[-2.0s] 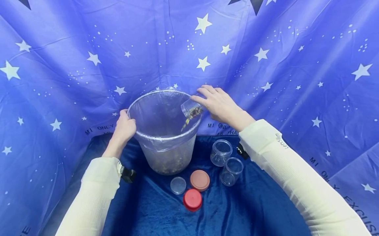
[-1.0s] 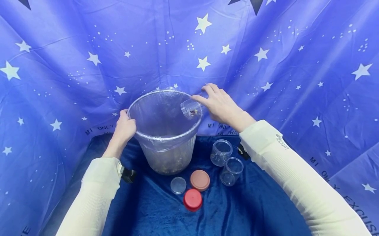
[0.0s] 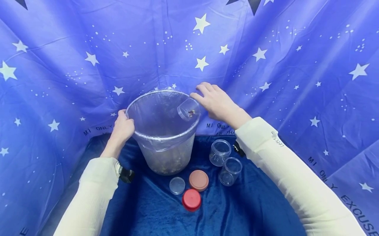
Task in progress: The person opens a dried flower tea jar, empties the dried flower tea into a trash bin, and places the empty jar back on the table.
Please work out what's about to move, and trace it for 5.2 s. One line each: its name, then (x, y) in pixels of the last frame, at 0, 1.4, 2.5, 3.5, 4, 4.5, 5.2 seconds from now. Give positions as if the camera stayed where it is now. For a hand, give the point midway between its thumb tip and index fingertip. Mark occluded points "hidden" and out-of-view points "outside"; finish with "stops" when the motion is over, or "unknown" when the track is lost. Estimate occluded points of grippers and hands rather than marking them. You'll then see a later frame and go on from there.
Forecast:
tall clear plastic jar: (190, 108) (185, 114) (188, 112) (189, 109) (192, 107) (196, 104) (206, 100)
right hand: (205, 100) (197, 109) (198, 108) (201, 107) (204, 107) (206, 105) (216, 103)

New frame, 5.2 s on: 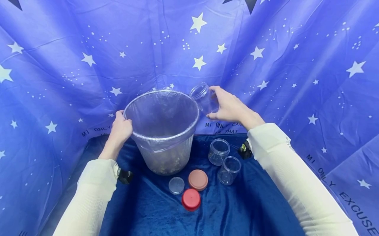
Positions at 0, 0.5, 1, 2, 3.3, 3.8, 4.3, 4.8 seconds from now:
tall clear plastic jar: (204, 100) (214, 98) (228, 101) (240, 115) (247, 137) (247, 144) (245, 148) (245, 152)
right hand: (213, 102) (222, 101) (234, 103) (245, 116) (253, 138) (253, 146) (250, 149) (249, 153)

